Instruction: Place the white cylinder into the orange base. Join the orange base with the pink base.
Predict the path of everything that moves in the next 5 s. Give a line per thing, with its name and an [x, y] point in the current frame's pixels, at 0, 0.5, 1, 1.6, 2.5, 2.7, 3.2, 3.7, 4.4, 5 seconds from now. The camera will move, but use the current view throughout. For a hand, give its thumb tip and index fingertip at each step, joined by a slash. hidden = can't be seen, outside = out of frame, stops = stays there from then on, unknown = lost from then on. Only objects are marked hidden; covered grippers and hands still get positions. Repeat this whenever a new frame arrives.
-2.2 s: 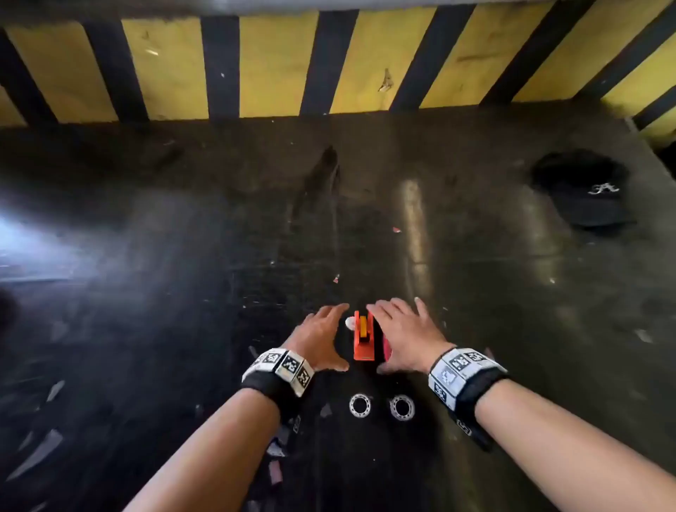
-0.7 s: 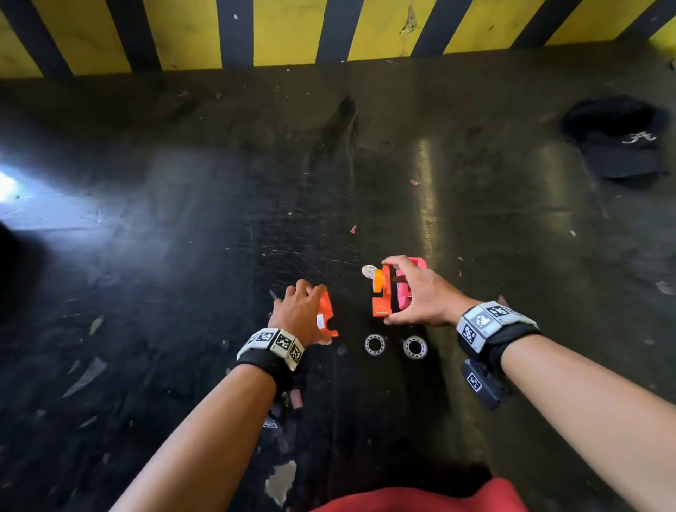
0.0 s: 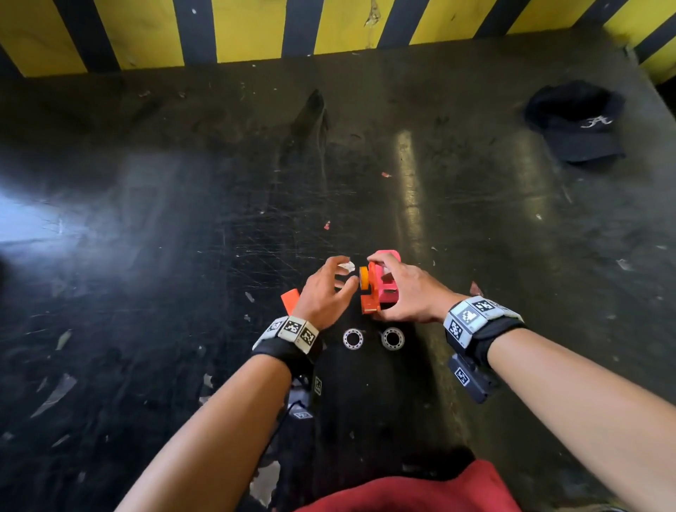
orange tape dispenser half with hub: [372, 292] [377, 292] [376, 293] [367, 290] [364, 286] [360, 285] stops
orange tape dispenser side half: [290, 301] [290, 301] [290, 301] [290, 301] [290, 301] [298, 315] [337, 279] [346, 280] [342, 280] [344, 287]
yellow tape roll: [364, 278] [327, 327] [325, 334] [322, 342] stops
white tape roll: [353, 339] [353, 339] [353, 339] [354, 276] [358, 272] [356, 269] [357, 269] [356, 267] stops
left hand: [355, 278]/[351, 263] [331, 328]/[326, 312] [364, 348]/[349, 319] [355, 290]/[352, 266] [305, 317]/[308, 272] [298, 351]/[300, 282] [338, 309]/[335, 256] [347, 312]/[346, 254] [345, 260]/[345, 245] [352, 274]/[351, 273]
right hand: [371, 317]/[369, 261] [378, 322]/[375, 266] [376, 322]/[374, 264] [370, 315]/[367, 255] [365, 310]/[362, 262] [364, 308]/[360, 261] [366, 309]/[360, 261] [361, 310]/[357, 259] [354, 305]/[357, 248] [356, 306]/[359, 249]

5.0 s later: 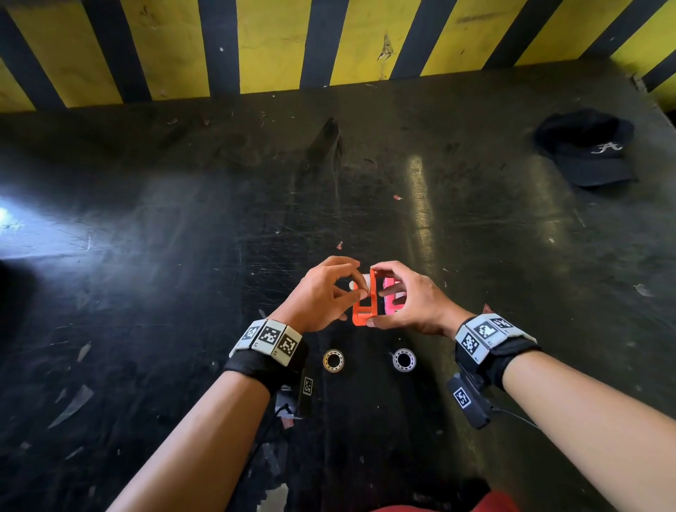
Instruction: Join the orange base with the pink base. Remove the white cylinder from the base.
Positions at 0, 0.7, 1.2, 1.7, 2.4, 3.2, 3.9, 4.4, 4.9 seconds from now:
orange tape dispenser half with hub: [372, 300] [373, 298] [373, 300] [370, 304] [364, 283] [372, 285] stops
orange tape dispenser side half: [356, 306] [356, 297] [357, 299] [354, 301] [352, 286] stops
thin, nearly empty tape roll: hidden hidden hidden hidden [400, 289] [388, 278] [381, 279] [363, 276] [361, 285]
left hand: [364, 294]/[364, 293] [361, 329]/[366, 305] [363, 303]/[357, 278] [364, 335]/[362, 267] [357, 318]/[355, 264] [377, 293]/[376, 267] [377, 294]/[378, 269] [360, 294]/[361, 271] [361, 303]/[359, 277]
right hand: [368, 326]/[371, 269] [372, 330]/[372, 278] [370, 328]/[372, 275] [372, 339]/[368, 280] [402, 325]/[394, 268] [383, 314]/[384, 260] [385, 327]/[383, 270] [391, 319]/[391, 265] [374, 289]/[375, 282]

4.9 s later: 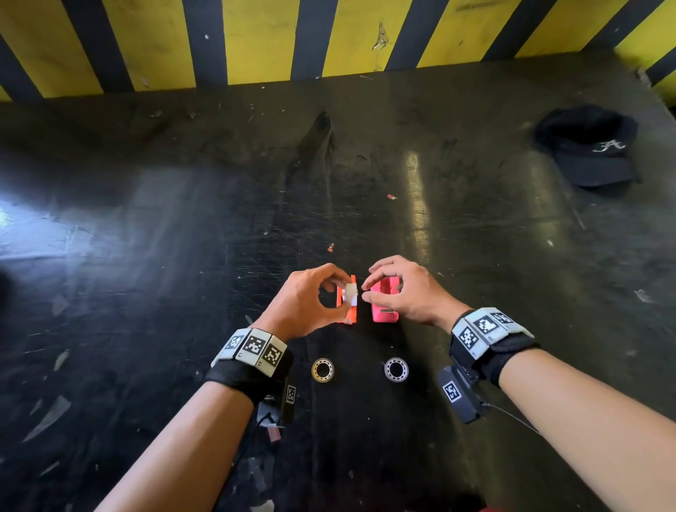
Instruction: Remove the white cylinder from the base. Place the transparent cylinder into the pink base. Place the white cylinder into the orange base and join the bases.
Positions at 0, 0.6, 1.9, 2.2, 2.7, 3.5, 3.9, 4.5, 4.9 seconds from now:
white tape roll: [396, 369] [396, 369] [381, 345] [362, 329] [347, 308] [349, 297] [355, 298] [362, 303] [359, 298]
thin, nearly empty tape roll: [351, 295] [351, 300] [357, 372] stops
clear plastic spindle: hidden [360, 300] [396, 310] [391, 313] [385, 308] [366, 299] [365, 302] [368, 304] hidden
left hand: [351, 313]/[349, 285] [351, 320]/[347, 291] [381, 363]/[382, 332] [361, 351]/[364, 318] [354, 312]/[350, 290] [355, 307]/[356, 287] [359, 306]/[361, 286] [367, 312]/[373, 293] [362, 308]/[361, 291]
right hand: [364, 298]/[365, 290] [364, 304]/[366, 300] [402, 312]/[408, 310] [394, 315]/[402, 314] [385, 310]/[392, 309] [376, 302]/[377, 300] [372, 303]/[372, 299] [370, 307]/[370, 303] [385, 316]/[389, 269]

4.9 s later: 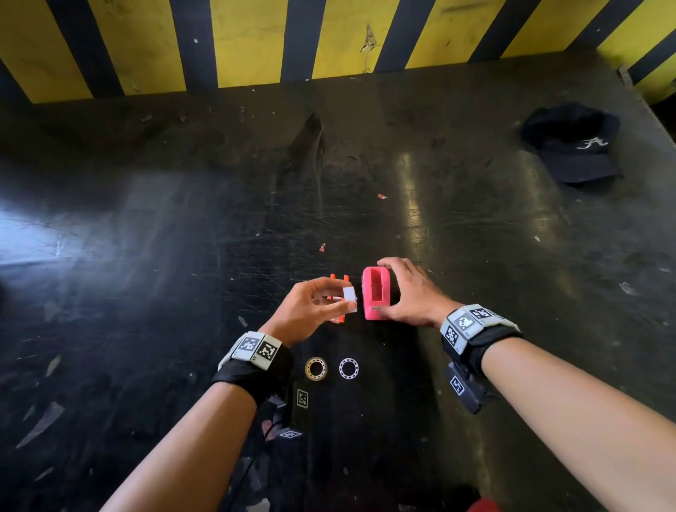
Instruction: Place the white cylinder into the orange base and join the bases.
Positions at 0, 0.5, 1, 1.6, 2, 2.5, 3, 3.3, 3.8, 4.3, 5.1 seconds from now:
pink tape dispenser: [376, 292] [376, 295] [367, 304] [363, 306] stops
white tape roll: [350, 296] [358, 282] [366, 288] [363, 295] [360, 298] stops
left hand: [353, 306]/[352, 289] [364, 289]/[361, 274] [368, 298]/[367, 278] [364, 302]/[353, 269] [351, 289]/[354, 278] [354, 283]/[354, 280] [361, 312]/[361, 281] [358, 310]/[356, 287] [357, 304]/[357, 291] [358, 298]/[355, 295] [357, 326]/[356, 326]
right hand: [376, 313]/[380, 267] [374, 325]/[375, 269] [362, 332]/[369, 268] [358, 336]/[367, 283] [357, 337]/[364, 272] [357, 340]/[362, 276] [358, 338]/[365, 273] [357, 340]/[363, 275] [358, 342]/[364, 279] [358, 339]/[360, 286] [358, 334]/[363, 286]

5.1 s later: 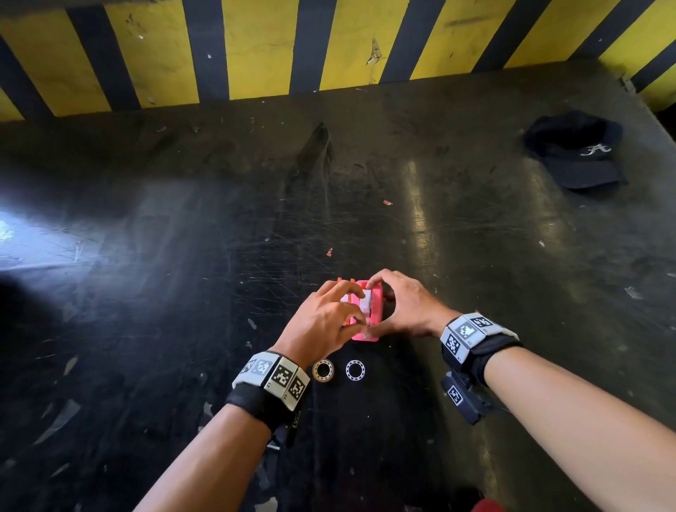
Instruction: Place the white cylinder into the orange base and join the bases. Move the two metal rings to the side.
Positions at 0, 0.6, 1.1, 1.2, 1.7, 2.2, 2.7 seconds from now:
pink tape dispenser: [369, 310] [378, 298] [382, 299] [382, 298] [382, 293] stops
yellow tape roll: [323, 371] [323, 371] [323, 371] [323, 371] [323, 371] [299, 346] [284, 301]
white tape roll: [365, 302] [379, 292] stops
thin, nearly empty tape roll: [356, 369] [356, 369] [356, 369] [356, 369] [356, 369] [331, 340] [309, 300]
left hand: [363, 327]/[362, 327] [335, 323]/[338, 284] [349, 330]/[343, 274] [350, 328]/[340, 275] [331, 368]/[317, 322] [306, 355]/[303, 334] [291, 309]/[283, 291]
right hand: [364, 335]/[369, 289] [382, 328]/[381, 280] [388, 324]/[383, 282] [388, 324]/[382, 281] [357, 356]/[355, 340] [334, 350]/[326, 335] [310, 306]/[305, 288]

